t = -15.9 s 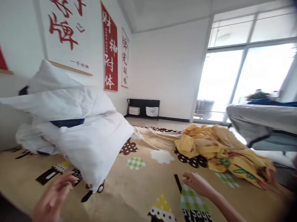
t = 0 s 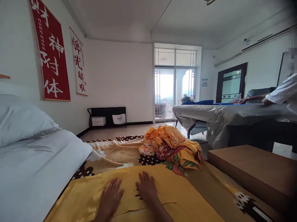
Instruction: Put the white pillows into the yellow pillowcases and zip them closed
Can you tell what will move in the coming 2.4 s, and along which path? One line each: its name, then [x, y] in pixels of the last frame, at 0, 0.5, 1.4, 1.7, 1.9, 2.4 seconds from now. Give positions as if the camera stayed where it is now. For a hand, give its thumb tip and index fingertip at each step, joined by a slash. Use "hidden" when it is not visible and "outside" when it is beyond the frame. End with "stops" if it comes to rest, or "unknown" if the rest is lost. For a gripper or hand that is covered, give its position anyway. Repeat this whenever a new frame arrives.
yellow pillowcase: [132, 197] [129, 199] [129, 215] [132, 206] [135, 201] [135, 203]
right hand: [137, 185]/[139, 176] [164, 170]/[163, 165] outside outside unknown

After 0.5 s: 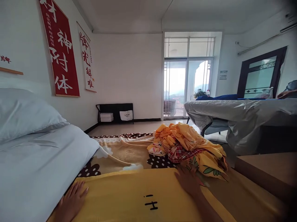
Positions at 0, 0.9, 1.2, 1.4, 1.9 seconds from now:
yellow pillowcase: [137, 202] outside [141, 218] [145, 210] [146, 215]
right hand: [177, 173]/[176, 167] outside outside unknown

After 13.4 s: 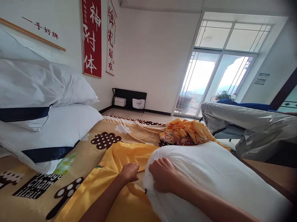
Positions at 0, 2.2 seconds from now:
yellow pillowcase: [120, 182] [128, 176]
white pillow: [211, 182] [220, 189]
left hand: [135, 178]/[138, 173] [135, 157]/[136, 156]
right hand: [157, 192]/[154, 185] [144, 167]/[142, 157]

